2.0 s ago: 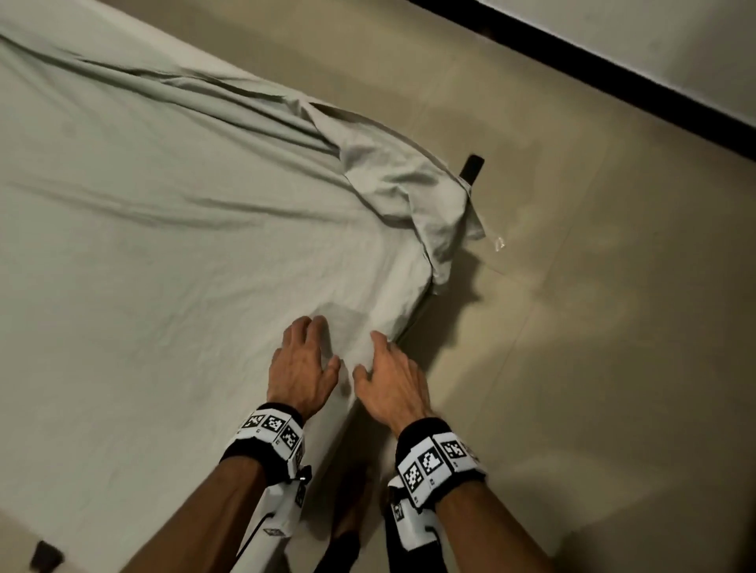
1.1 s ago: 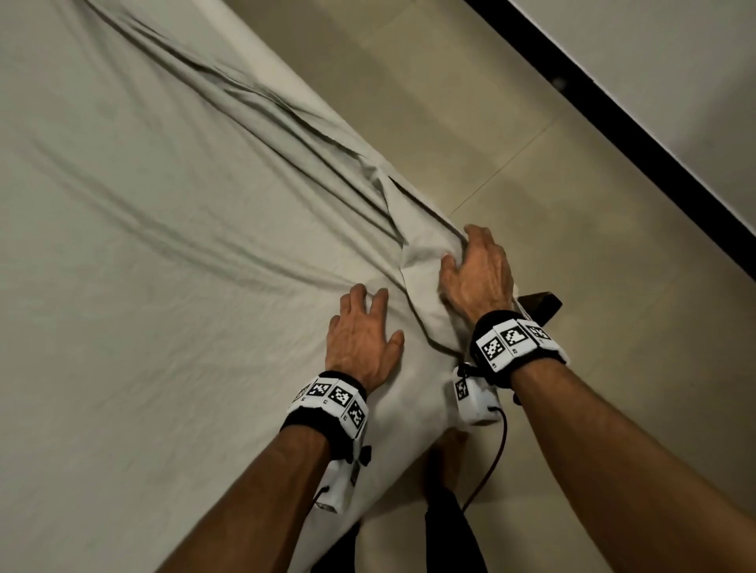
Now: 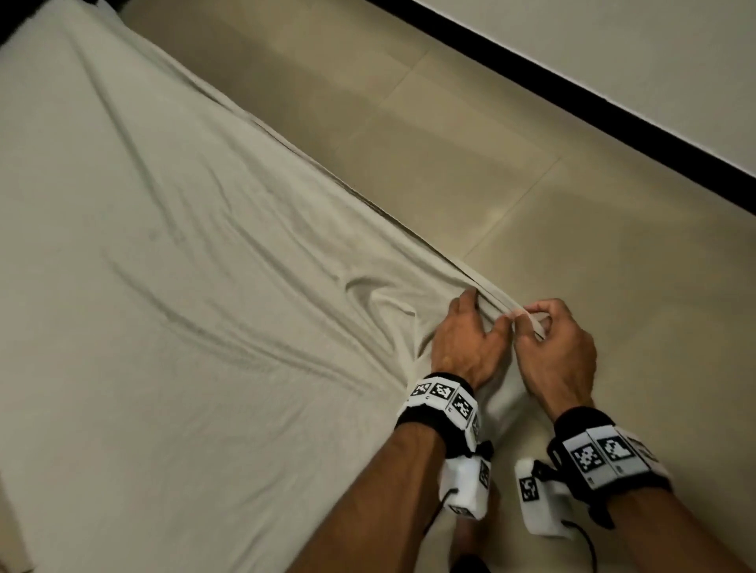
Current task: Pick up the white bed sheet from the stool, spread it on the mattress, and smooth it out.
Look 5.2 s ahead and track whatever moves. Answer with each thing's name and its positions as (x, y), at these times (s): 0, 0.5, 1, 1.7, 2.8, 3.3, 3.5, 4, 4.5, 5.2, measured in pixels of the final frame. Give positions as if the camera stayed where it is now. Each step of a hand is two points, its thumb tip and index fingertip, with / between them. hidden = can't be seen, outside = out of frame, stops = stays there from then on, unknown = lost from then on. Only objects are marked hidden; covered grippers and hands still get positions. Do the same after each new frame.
white bed sheet: (201, 295) (234, 345) (230, 380) (239, 389) (208, 425) (195, 438) (214, 455) (182, 510) (156, 545) (134, 560)
left hand: (507, 313)/(476, 291) (458, 407)/(444, 386) (448, 462)/(435, 437) (419, 502)/(402, 484) outside outside outside outside outside outside
right hand: (515, 314)/(526, 311) (500, 396)/(521, 396) (500, 387)/(501, 408) (452, 406)/(470, 445) (401, 491)/(417, 531) outside/(320, 572) outside outside outside outside

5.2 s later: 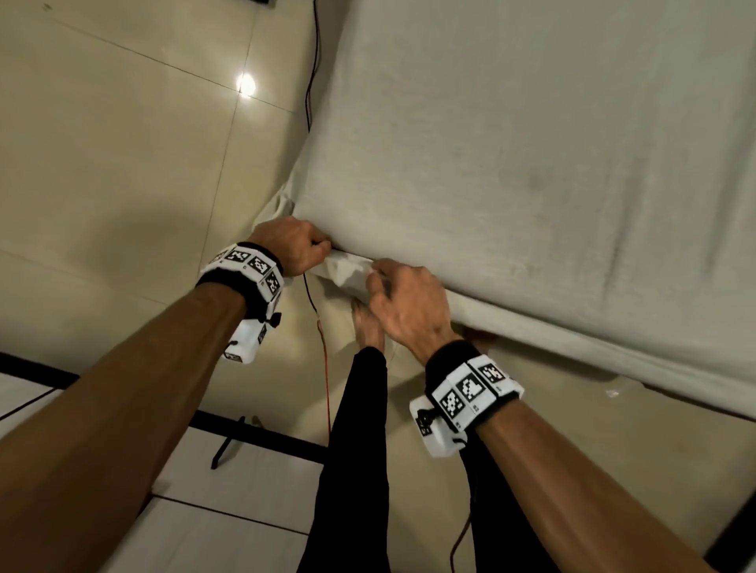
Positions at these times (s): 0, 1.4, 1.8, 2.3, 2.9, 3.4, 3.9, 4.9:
white bed sheet: (532, 165) (508, 169) (510, 177) (502, 179) (500, 177) (522, 180) (556, 191) (597, 199)
left hand: (331, 245)/(314, 252) (323, 246)/(307, 252) (303, 242)/(304, 242) (298, 236)/(288, 236) (298, 224)/(285, 232) (301, 236)/(285, 233) (427, 294)/(432, 291) (479, 296)/(465, 297)
right hand: (372, 275)/(376, 282) (352, 258)/(357, 275) (344, 250)/(344, 258) (327, 255)/(327, 269) (318, 243)/(334, 258) (361, 253)/(368, 272) (469, 291)/(467, 318) (540, 320)/(527, 334)

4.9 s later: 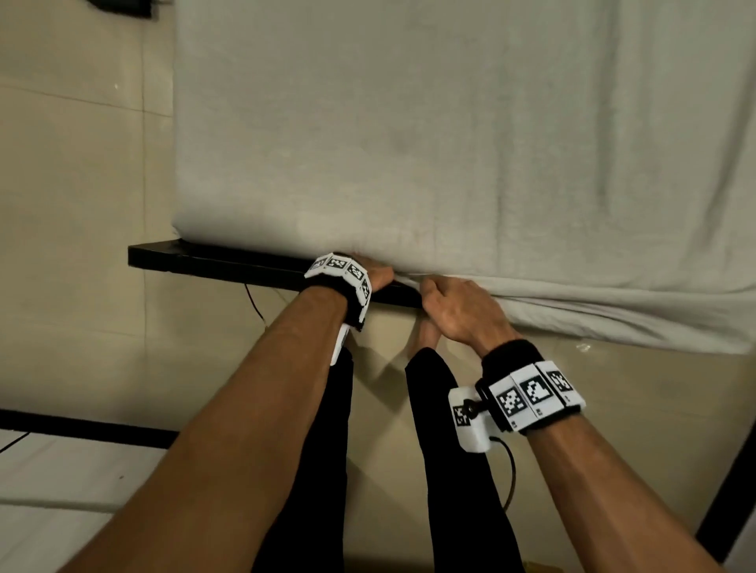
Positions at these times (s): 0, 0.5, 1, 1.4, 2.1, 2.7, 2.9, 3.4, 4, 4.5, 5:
white bed sheet: (467, 148) (474, 155) (481, 156) (481, 167) (478, 141) (501, 146) (501, 154) (514, 140) (599, 163) (610, 170) (659, 171)
left hand: (380, 269)/(373, 273) (397, 286)/(397, 288) (443, 281)/(432, 290) (452, 292)/(440, 296) (468, 289)/(448, 296) (559, 304)/(536, 307) (567, 300)/(538, 305) (630, 321)/(607, 318) (651, 316)/(615, 325) (722, 328)/(677, 328) (745, 343)/(698, 339)
right hand: (428, 282)/(426, 300) (425, 274)/(431, 283) (488, 284)/(481, 298) (466, 282)/(472, 294) (514, 296)/(512, 299) (601, 303)/(592, 318) (598, 302)/(590, 318) (656, 311)/(641, 319) (699, 323)/(680, 321) (714, 321)/(690, 326) (748, 324)/(739, 323)

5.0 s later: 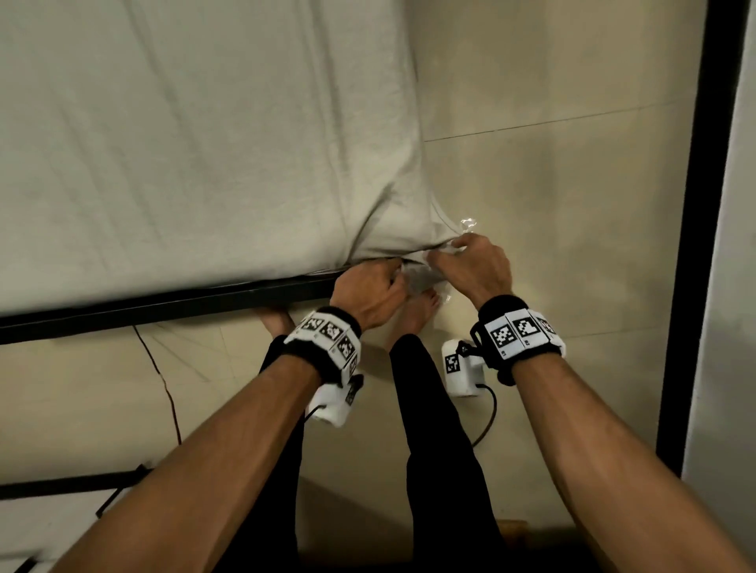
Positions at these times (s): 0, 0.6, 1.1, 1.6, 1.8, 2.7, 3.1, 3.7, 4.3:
white bed sheet: (213, 142) (222, 150) (226, 148) (228, 152) (223, 157) (237, 156) (243, 151) (243, 151) (237, 150)
left hand: (407, 273)/(396, 278) (423, 269)/(415, 276) (421, 266)/(408, 262) (436, 244)/(429, 245) (483, 230)/(473, 233) (415, 247)/(412, 234) (422, 246)/(426, 231) (398, 253)/(408, 235) (406, 252)/(412, 202)
right hand: (432, 249)/(446, 247) (449, 242)/(450, 241) (423, 222)/(430, 230) (456, 234)/(450, 240) (509, 237)/(504, 250) (444, 220)/(433, 238) (439, 228)/(449, 245) (447, 216)/(455, 225) (439, 231)/(450, 243)

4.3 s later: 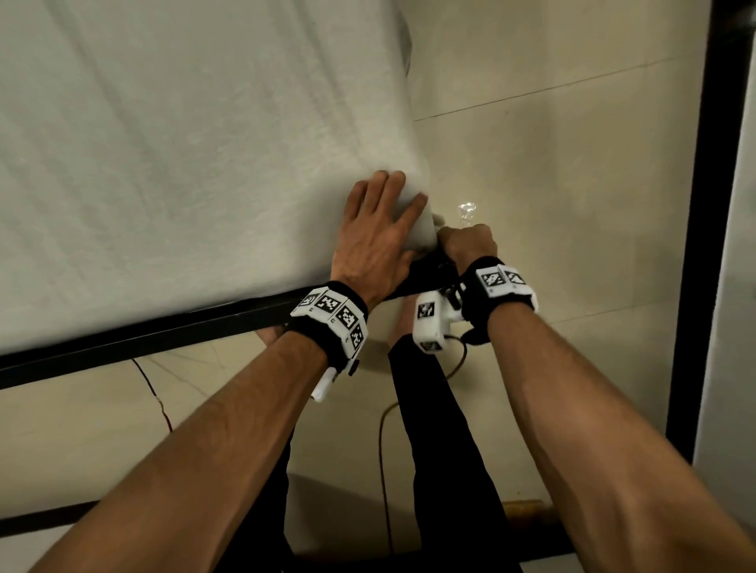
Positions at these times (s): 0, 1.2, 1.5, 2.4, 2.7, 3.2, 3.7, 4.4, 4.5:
white bed sheet: (201, 154) (168, 105) (169, 124) (196, 106) (186, 85) (134, 65) (57, 20) outside outside
left hand: (409, 256)/(412, 198) (399, 231)/(378, 170) (396, 254)/(392, 183) (437, 244)/(444, 211) (432, 248)/(433, 227) (448, 249)/(454, 219) (300, 164)/(241, 120) (270, 122)/(243, 66) (285, 86)/(257, 32)
right hand: (442, 225)/(453, 236) (391, 127)/(402, 133) (448, 181)/(437, 213) (419, 152)/(407, 200) (409, 155)/(399, 206) (421, 152)/(419, 185) (254, 147)/(245, 90) outside outside

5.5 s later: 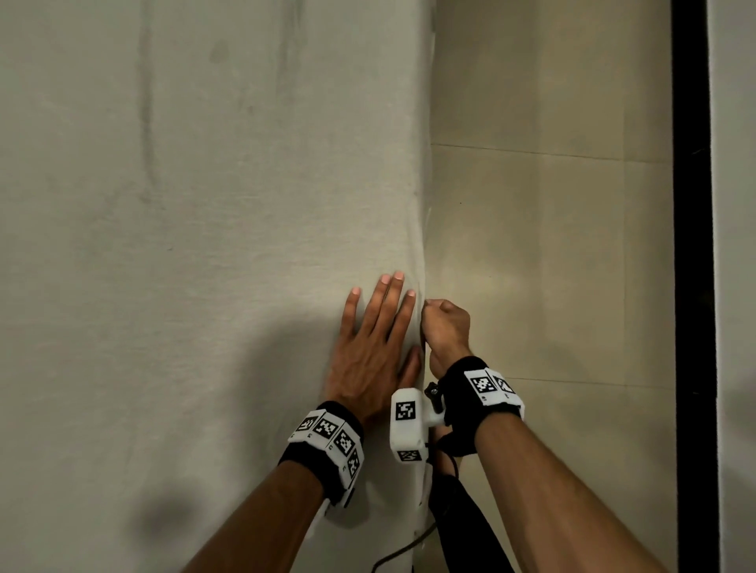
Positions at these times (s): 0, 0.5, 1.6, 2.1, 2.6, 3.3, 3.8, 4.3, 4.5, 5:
white bed sheet: (213, 272) (195, 240) (212, 307) (154, 239) (161, 173) (188, 4) (242, 20) outside outside (256, 3)
left hand: (414, 344)/(402, 291) (406, 334)/(397, 284) (422, 394)/(424, 340) (403, 386)/(356, 331) (383, 285)/(355, 269) (352, 60)/(310, 34) (440, 48)/(416, 42) (424, 81)/(425, 66) (445, 49)/(442, 41) (444, 96)/(436, 92)
right hand: (417, 306)/(410, 310) (424, 262)/(431, 256) (426, 320)/(405, 328) (391, 331)/(410, 308) (380, 239)/(392, 214) (356, 32)/outside (430, 2)/(424, 22) (434, 9)/(428, 20) (433, 18)/(427, 17) (432, 15)/(427, 24)

